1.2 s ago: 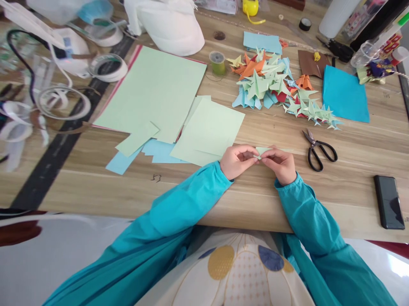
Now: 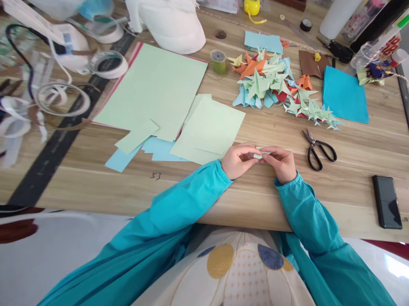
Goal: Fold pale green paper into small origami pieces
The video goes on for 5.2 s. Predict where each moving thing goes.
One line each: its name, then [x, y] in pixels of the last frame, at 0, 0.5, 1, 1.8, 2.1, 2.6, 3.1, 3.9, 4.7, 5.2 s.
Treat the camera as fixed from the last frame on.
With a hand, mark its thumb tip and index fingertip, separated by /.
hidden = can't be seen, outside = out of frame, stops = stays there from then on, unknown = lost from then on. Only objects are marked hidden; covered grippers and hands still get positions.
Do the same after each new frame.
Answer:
left hand: [262, 159]/[263, 156] [261, 161]/[262, 159] [263, 162]/[261, 159] [263, 156]/[258, 156] [262, 157]/[258, 156] [261, 156]/[256, 156] [260, 158]/[254, 158] [263, 156]/[258, 159] stops

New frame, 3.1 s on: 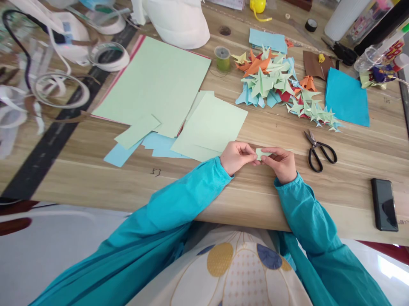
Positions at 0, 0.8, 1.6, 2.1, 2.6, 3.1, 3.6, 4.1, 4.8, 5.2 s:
folded pale green origami piece: [261, 154] [262, 154] [261, 154] [263, 154] [261, 155] [265, 154] [261, 151] [267, 145] [259, 148] [256, 145]
left hand: [261, 158]/[256, 158] [265, 155]/[259, 158] [266, 159]/[260, 162] [261, 160]/[261, 160] [266, 159]/[257, 164] [257, 160]/[258, 161] [253, 155]/[255, 158] [263, 153]/[258, 152] [265, 158]/[265, 156] [264, 155]/[262, 153]
right hand: [259, 158]/[261, 151] [261, 158]/[262, 150] [260, 160]/[260, 151] [262, 159]/[263, 149] [262, 159]/[261, 149] [264, 159]/[265, 148] [263, 157]/[260, 142] [267, 152]/[268, 149] [270, 151]/[266, 149] [265, 154]/[265, 154]

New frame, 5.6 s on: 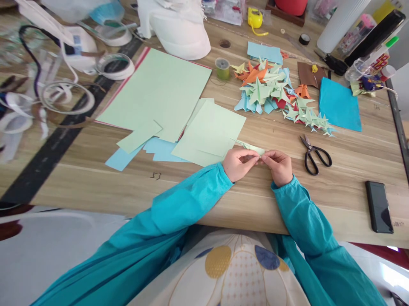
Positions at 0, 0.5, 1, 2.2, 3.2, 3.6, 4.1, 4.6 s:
right hand: [261, 157]/[263, 157] [261, 157]/[262, 158] [262, 157]/[262, 157] [261, 159]/[265, 148] [261, 157]/[263, 155] [263, 156]/[263, 154] [260, 158]/[262, 154] [259, 159]/[260, 154]

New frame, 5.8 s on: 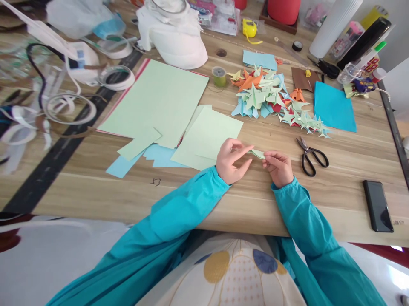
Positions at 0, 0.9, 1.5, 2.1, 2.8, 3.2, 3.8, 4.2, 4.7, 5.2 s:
folded pale green origami piece: [257, 154] [254, 156] [263, 151] [270, 154] [273, 153] [271, 156] [266, 169] [260, 173] [256, 175] [266, 169]
left hand: [253, 159]/[253, 146] [255, 157]/[255, 149] [253, 153]/[251, 151] [255, 158]/[259, 160] [257, 156]/[262, 158] [260, 162]/[261, 164] [264, 160]/[254, 163] [258, 161]/[263, 154] [259, 162]/[262, 164] [256, 153]/[258, 156]
right hand: [266, 157]/[265, 155] [265, 158]/[264, 158] [261, 160]/[256, 158] [261, 158]/[261, 159] [263, 158]/[263, 156] [262, 162]/[263, 157] [267, 174]/[260, 168] [265, 178]/[260, 176] [261, 181]/[256, 178] [268, 174]/[261, 170]

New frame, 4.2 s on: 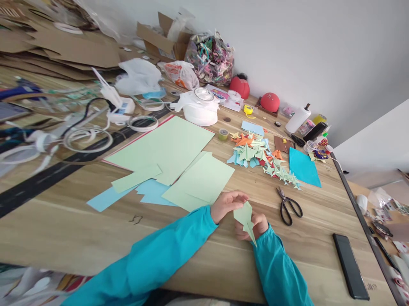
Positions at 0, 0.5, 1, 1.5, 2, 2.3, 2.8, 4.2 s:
folded pale green origami piece: [245, 218] [241, 220] [250, 215] [258, 209] [260, 205] [257, 208] [256, 208] [253, 201]
left hand: [244, 206]/[249, 200] [245, 207]/[247, 209] [243, 198]/[244, 201] [239, 193]/[240, 199] [244, 204]/[245, 198] [248, 210]/[250, 204] [246, 207]/[247, 206] [240, 193]/[241, 192]
right hand: [249, 224]/[244, 222] [245, 227]/[240, 224] [252, 219]/[245, 216] [259, 215]/[256, 214] [252, 208]/[255, 202] [251, 207]/[250, 204] [248, 210]/[248, 207] [253, 205]/[257, 203]

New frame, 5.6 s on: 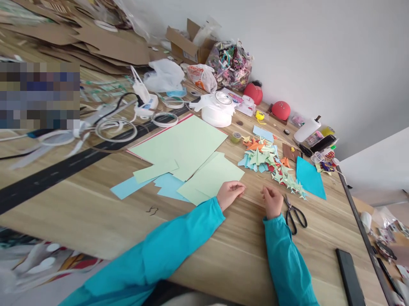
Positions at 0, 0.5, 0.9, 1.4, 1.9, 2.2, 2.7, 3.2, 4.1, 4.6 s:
small pale green paper rectangle: [223, 180] [229, 176] [229, 177] [242, 179] [262, 199] [261, 200] [260, 198] [258, 194] [260, 196] [258, 197]
left hand: [247, 188]/[247, 190] [229, 186]/[227, 179] [226, 184]/[222, 181] [240, 191]/[247, 185] [254, 209]/[263, 205] [246, 203]/[252, 205] [244, 198]/[249, 200] [248, 201]/[252, 202] [249, 200]/[251, 204] [253, 204]/[255, 205]
right hand: [264, 188]/[263, 188] [260, 207]/[257, 206] [259, 207]/[256, 207] [258, 208]/[260, 197] [269, 206]/[267, 202] [266, 209]/[267, 199] [263, 210]/[259, 208] [267, 206]/[267, 201] [266, 208]/[264, 204] [264, 213]/[259, 210]

